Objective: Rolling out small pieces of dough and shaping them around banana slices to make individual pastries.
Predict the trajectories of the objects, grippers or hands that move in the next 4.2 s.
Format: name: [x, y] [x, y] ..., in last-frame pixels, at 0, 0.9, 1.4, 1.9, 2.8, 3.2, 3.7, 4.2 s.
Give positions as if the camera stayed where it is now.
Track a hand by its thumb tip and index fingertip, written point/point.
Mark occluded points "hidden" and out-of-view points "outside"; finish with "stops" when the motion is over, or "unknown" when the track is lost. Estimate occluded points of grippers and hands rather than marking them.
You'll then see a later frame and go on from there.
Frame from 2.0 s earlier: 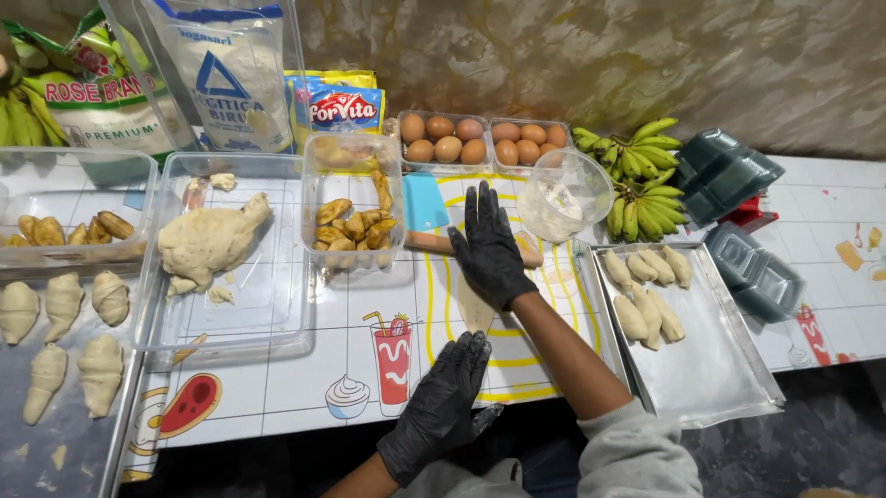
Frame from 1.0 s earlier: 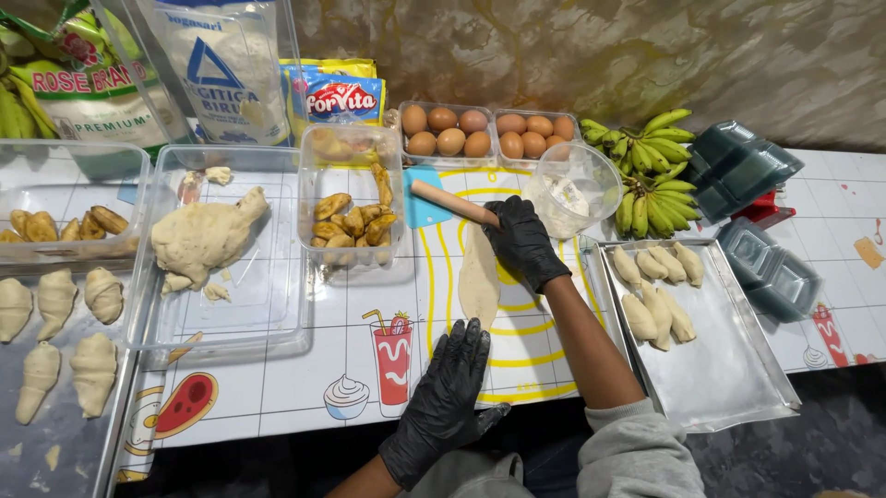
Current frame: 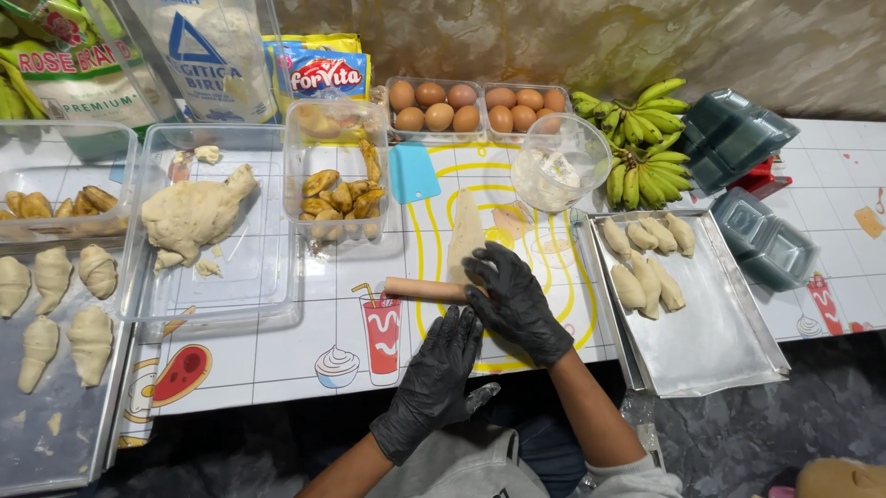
wooden rolling pin: [461, 293] [463, 257] [464, 231] [464, 211] [463, 205] [467, 215] [470, 179] [470, 174]
right hand: [469, 288]/[468, 260] [431, 246]/[443, 197] [429, 200]/[442, 151] [428, 168]/[442, 119] [432, 157]/[434, 117] [426, 196]/[438, 152] [439, 128]/[451, 87] [455, 162]/[464, 127]

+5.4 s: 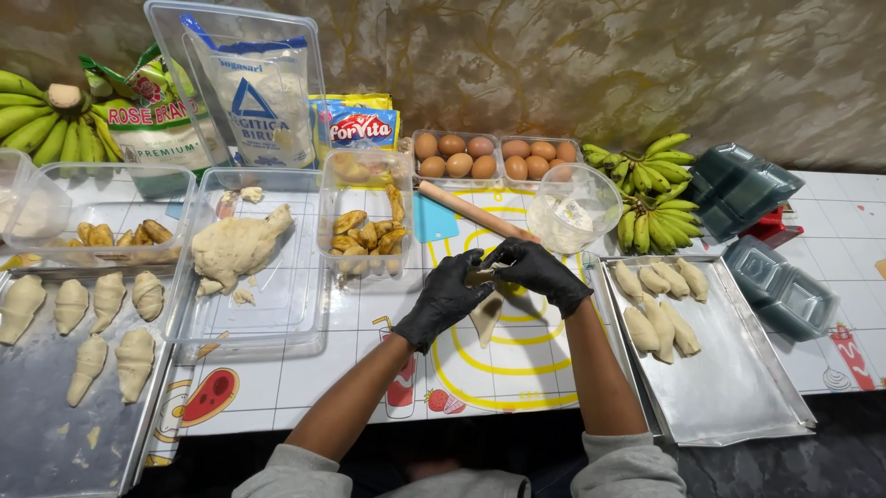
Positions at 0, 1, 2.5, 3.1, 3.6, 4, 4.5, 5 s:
small flattened piece of dough: [485, 299] [483, 278] [489, 288] [487, 281] stops
left hand: [494, 287]/[483, 255] [479, 270]/[482, 258] [487, 277]/[486, 267] [486, 272]/[485, 275] [487, 276]/[489, 270] [484, 271]/[484, 273] [482, 266]/[485, 269] [492, 273]/[487, 273]

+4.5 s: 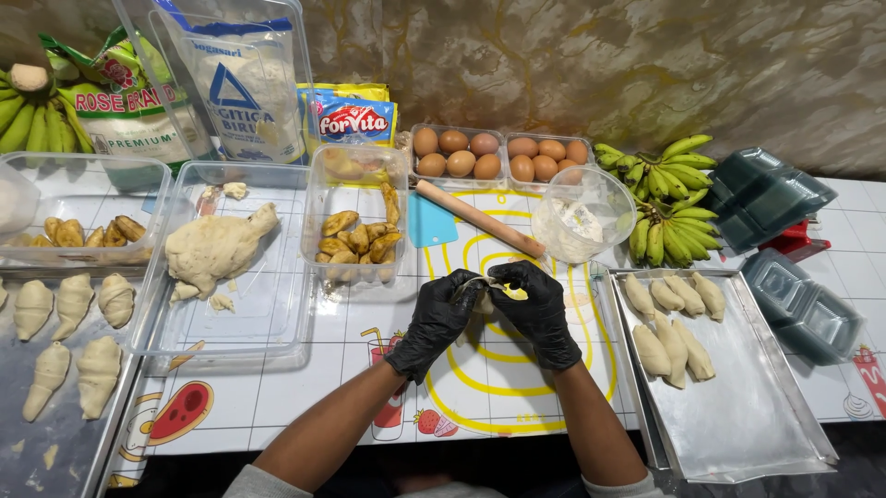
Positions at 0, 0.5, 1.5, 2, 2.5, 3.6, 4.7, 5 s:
small flattened piece of dough: [483, 295] [482, 292] [481, 296] [472, 312] [471, 312] [470, 318] [475, 324] [489, 323]
left hand: [480, 281]/[483, 283] [490, 288]/[485, 287] [474, 282]/[483, 274] [488, 288]/[486, 282] [491, 292]/[485, 284] [492, 294]/[489, 289] [484, 308]/[482, 303] [487, 324]/[485, 318]
right hand: [488, 283]/[494, 270] [489, 285]/[498, 273] [486, 290]/[493, 277] [491, 282]/[496, 270] [494, 285]/[499, 272] [487, 297]/[492, 270] [499, 286]/[500, 276] [508, 281]/[511, 269]

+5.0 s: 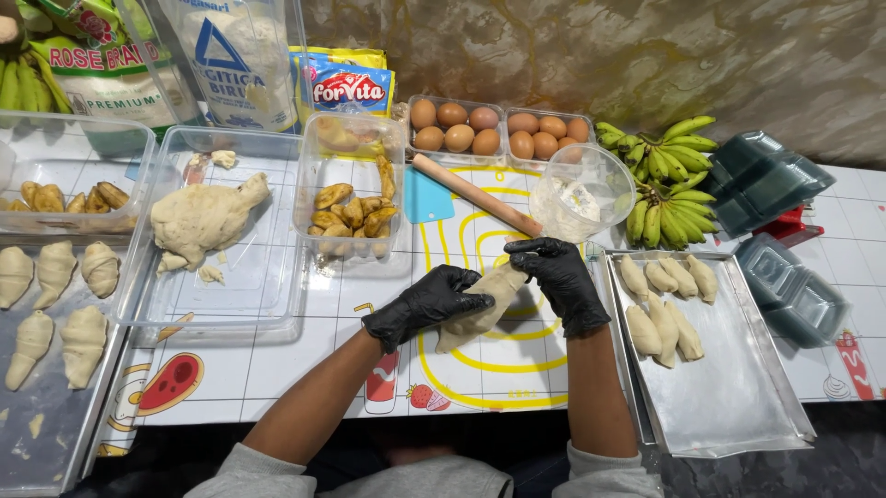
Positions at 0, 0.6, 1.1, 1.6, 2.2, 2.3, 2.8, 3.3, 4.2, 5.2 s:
wooden rolling pin: [478, 195] [478, 195] [478, 195] [478, 195] [478, 196] [478, 197] [486, 283] [491, 304] [486, 334] [489, 358]
small flattened piece of dough: [487, 299] [495, 245] [491, 268] [494, 291] [493, 276] [494, 279] [492, 286] [495, 283] [494, 290] [492, 293]
left hand: [486, 300]/[483, 295] [481, 269]/[476, 239] [477, 283]/[482, 254] [490, 306]/[493, 257] [501, 405]/[498, 331] [504, 407]/[498, 333] [505, 416]/[499, 355] [502, 423]/[503, 364] [469, 356]/[469, 300] [425, 356]/[461, 334]
right hand: [509, 257]/[511, 245] [535, 204]/[544, 184] [508, 307]/[509, 294] [510, 356]/[504, 344] [506, 223]/[507, 190] [506, 222]/[503, 195] [532, 305]/[511, 271] [487, 305]/[496, 262] [515, 333]/[521, 290] [522, 367]/[526, 344]

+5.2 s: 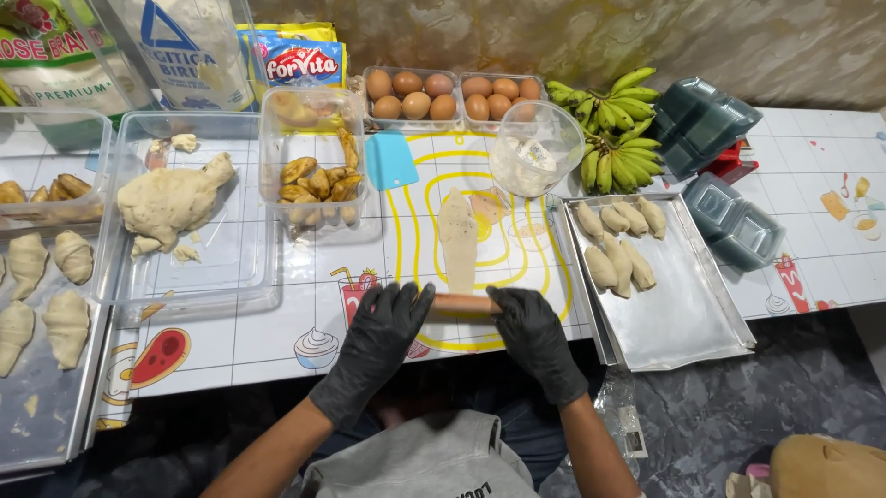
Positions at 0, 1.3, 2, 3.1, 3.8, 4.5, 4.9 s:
wooden rolling pin: [460, 304] [457, 306] [459, 250] [458, 299] [463, 250] [458, 238] [460, 223]
left hand: [402, 312]/[432, 286] [443, 334]/[432, 284] [447, 259]/[444, 225] [434, 334]/[431, 288] [449, 265]/[440, 222] [448, 228]/[434, 187] [439, 200]/[435, 158]
right hand: [494, 313]/[495, 291] [470, 321]/[491, 272] [489, 270]/[489, 241] [476, 325]/[490, 280] [491, 265]/[489, 241] [462, 223]/[479, 181] [466, 196]/[476, 164]

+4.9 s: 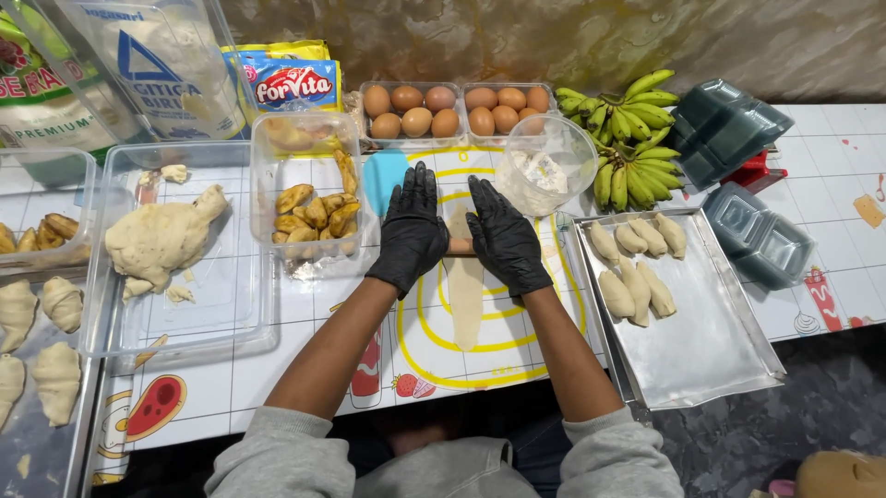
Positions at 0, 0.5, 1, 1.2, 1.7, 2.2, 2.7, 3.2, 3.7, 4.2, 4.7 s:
wooden rolling pin: [460, 246] [457, 228] [464, 221] [455, 219] [460, 203] [462, 190] [462, 180] [473, 194] [501, 207] [505, 218] [505, 218]
left hand: [439, 219]/[433, 175] [430, 196]/[421, 144] [438, 167]/[437, 123] [447, 179]/[438, 129] [431, 150]/[440, 110] [445, 128]/[457, 90] [478, 132]/[467, 75] [470, 259]/[462, 216] [467, 262]/[450, 216] [474, 335]/[465, 272] [463, 413]/[464, 349]
right hand: [466, 217]/[475, 184] [463, 180]/[473, 156] [455, 184]/[456, 161] [454, 177]/[451, 149] [459, 156]/[463, 138] [459, 153]/[464, 137] [475, 204]/[469, 184] [490, 215]/[492, 179] [510, 238]/[518, 207] [476, 211]/[457, 175] [499, 311]/[467, 289]

